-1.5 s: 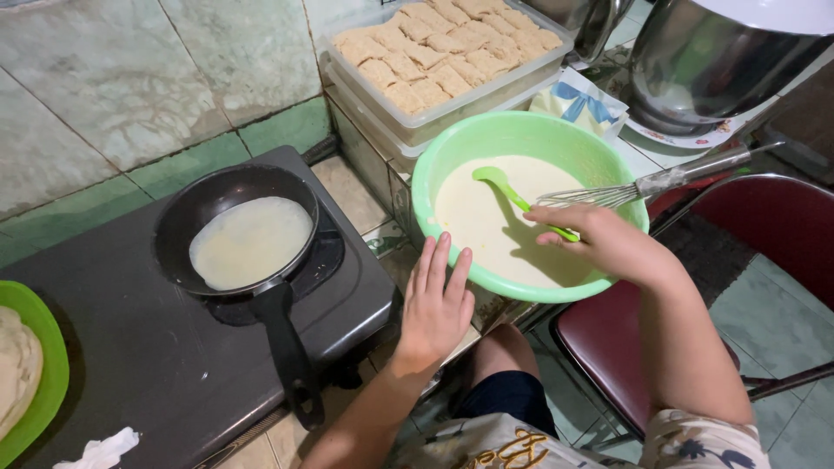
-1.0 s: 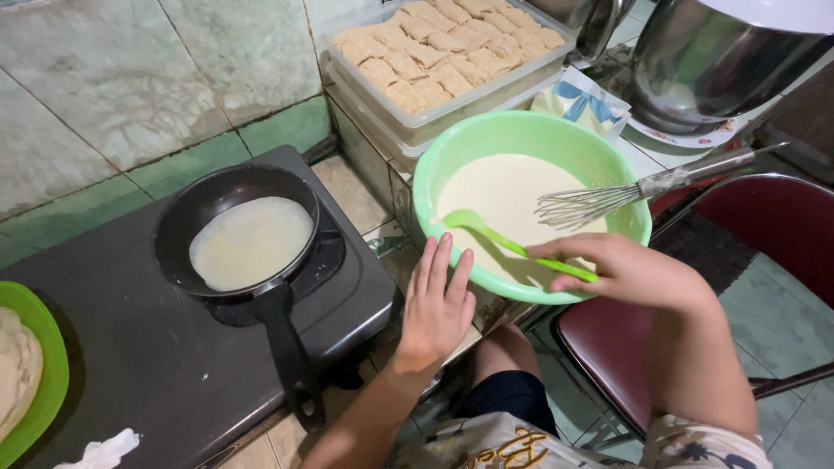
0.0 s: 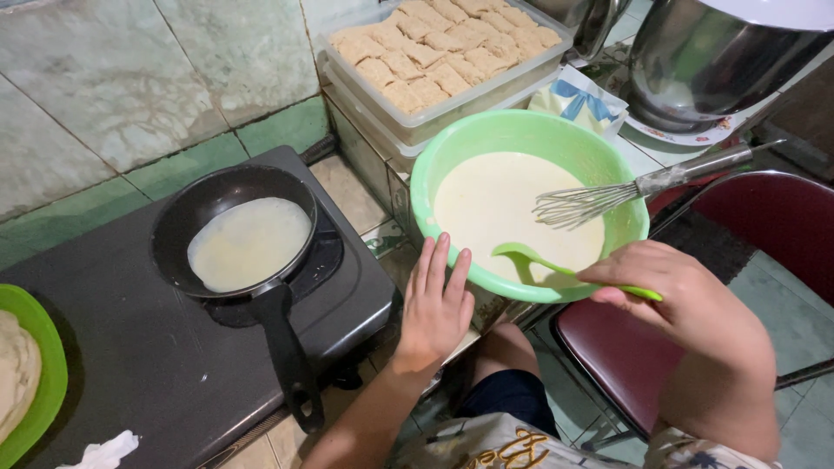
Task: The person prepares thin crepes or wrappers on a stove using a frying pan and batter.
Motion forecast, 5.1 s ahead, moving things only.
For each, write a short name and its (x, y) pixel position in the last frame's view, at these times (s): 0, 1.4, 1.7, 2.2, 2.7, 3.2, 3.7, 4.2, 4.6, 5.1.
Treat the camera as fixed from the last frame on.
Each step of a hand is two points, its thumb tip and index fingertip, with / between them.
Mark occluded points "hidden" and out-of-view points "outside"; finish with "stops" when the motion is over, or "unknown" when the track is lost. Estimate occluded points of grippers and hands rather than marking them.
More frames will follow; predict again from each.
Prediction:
green plastic ladle: (568, 272) (526, 201) (537, 222) (551, 268) (548, 279) (524, 241) (522, 206) (508, 229) (538, 272) (546, 266)
right hand: (595, 303)/(588, 276) (546, 240)/(529, 210) (558, 263)/(540, 230) (575, 305)/(554, 276) (574, 312)/(554, 289) (553, 272)/(535, 250) (548, 239)/(531, 213) (537, 261)/(513, 230) (574, 309)/(550, 276) (582, 283)/(570, 268)

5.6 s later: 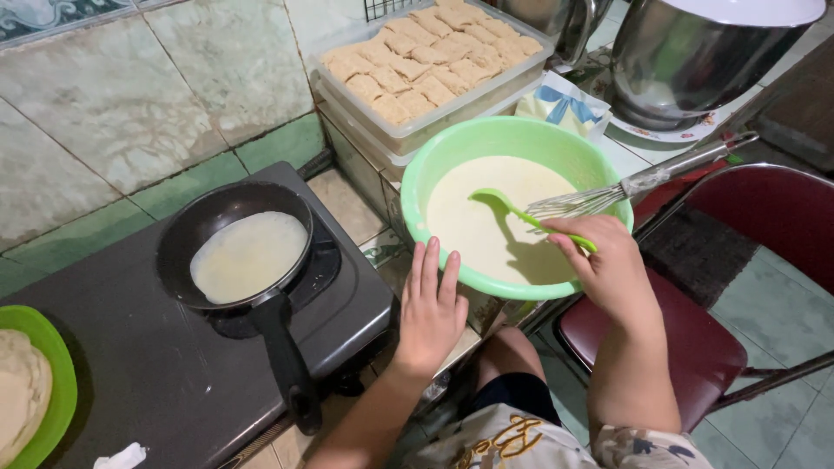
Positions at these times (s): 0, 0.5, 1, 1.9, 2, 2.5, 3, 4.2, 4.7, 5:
green plastic ladle: (529, 219) (549, 201) (529, 206) (569, 264) (573, 264) (571, 266) (571, 266) (568, 268) (564, 267) (557, 267)
right hand: (551, 238)/(548, 224) (560, 219)/(560, 206) (539, 234)/(537, 211) (599, 273)/(586, 269) (606, 274)/(593, 270) (605, 270)/(592, 272) (608, 276)/(593, 274) (605, 278)/(589, 276) (599, 278)/(584, 276) (592, 278)/(578, 275)

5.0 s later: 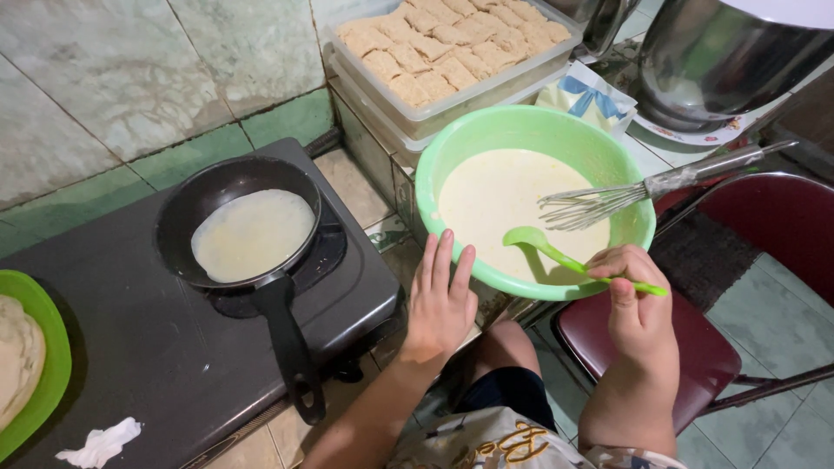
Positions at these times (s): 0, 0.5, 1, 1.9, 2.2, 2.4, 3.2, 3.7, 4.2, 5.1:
green plastic ladle: (577, 266) (569, 265) (550, 261) (545, 262) (544, 261) (544, 262) (542, 263) (544, 259) (543, 201) (543, 269)
right hand: (616, 280)/(597, 275) (601, 278)/(587, 274) (571, 280)/(563, 270) (566, 282)/(561, 272) (566, 279)/(562, 271) (568, 276)/(564, 271) (563, 277)/(561, 273) (555, 278)/(559, 268) (544, 221)/(543, 203) (581, 297)/(553, 273)

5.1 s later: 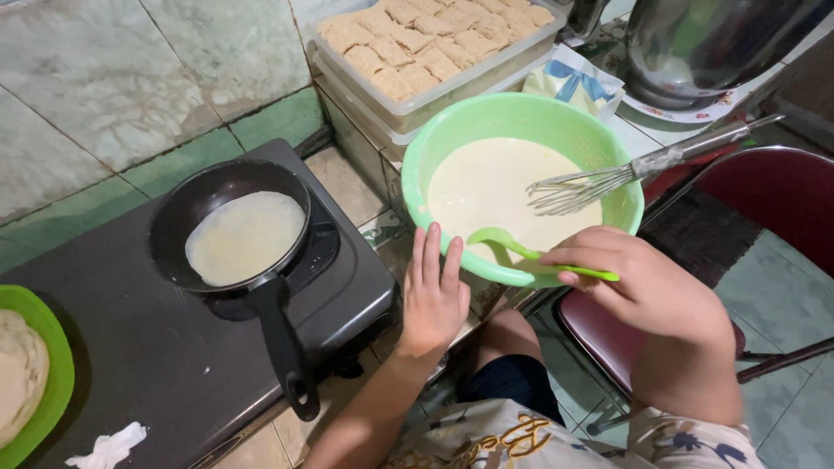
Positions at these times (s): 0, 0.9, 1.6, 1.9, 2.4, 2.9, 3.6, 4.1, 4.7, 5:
green plastic ladle: (532, 255) (523, 198) (501, 217) (522, 239) (585, 240) (591, 236) (527, 252) (525, 196) (564, 167) (558, 173)
right hand: (570, 281)/(542, 258) (536, 230)/(526, 209) (524, 247)/(506, 221) (563, 260)/(539, 243) (604, 248)/(593, 240) (603, 238)/(600, 229) (562, 269)/(546, 255) (544, 209)/(541, 195) (569, 174)/(576, 169) (560, 184)/(565, 170)

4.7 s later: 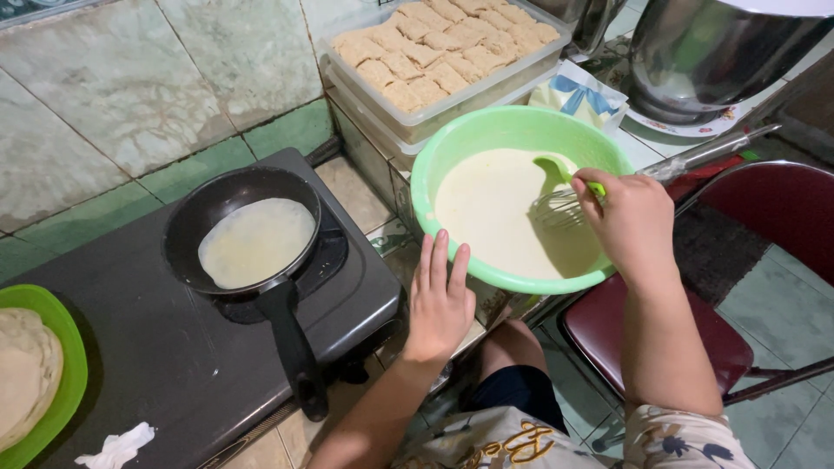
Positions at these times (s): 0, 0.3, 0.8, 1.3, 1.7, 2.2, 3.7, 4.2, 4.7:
green plastic ladle: (568, 177) (562, 183) (520, 213) (559, 249) (563, 274) (528, 236) (522, 242) (581, 264) (610, 244)
right hand: (572, 184)/(579, 179) (564, 193)/(569, 180) (551, 241)/(531, 220) (608, 280)/(574, 252) (595, 295)/(580, 274) (559, 250)/(549, 233) (553, 273)/(536, 251) (613, 273)/(601, 268) (639, 239)/(630, 241)

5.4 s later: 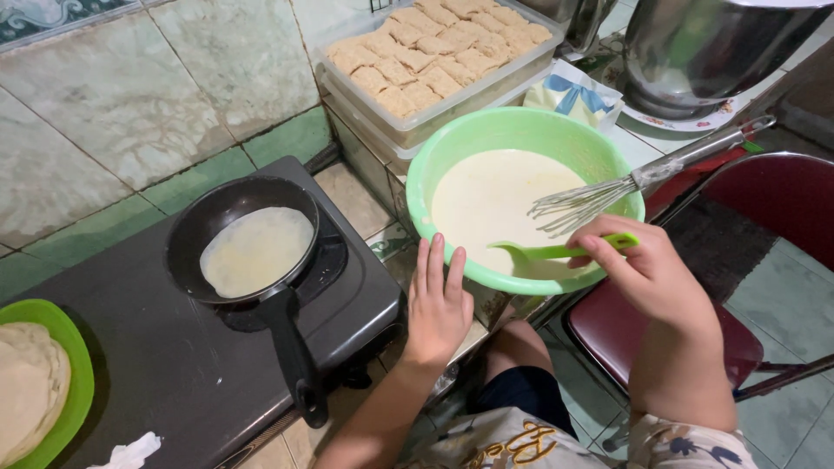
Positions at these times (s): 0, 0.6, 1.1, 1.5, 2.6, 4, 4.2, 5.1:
green plastic ladle: (563, 251) (533, 206) (573, 185) (549, 183) (570, 266) (548, 259) (554, 277) (527, 241)
right hand: (588, 242)/(577, 250) (559, 209)/(550, 201) (589, 184)/(591, 179) (560, 200)/(558, 186) (596, 280)/(586, 268) (584, 276)/(571, 257) (585, 287)/(572, 272) (559, 262)/(549, 244)

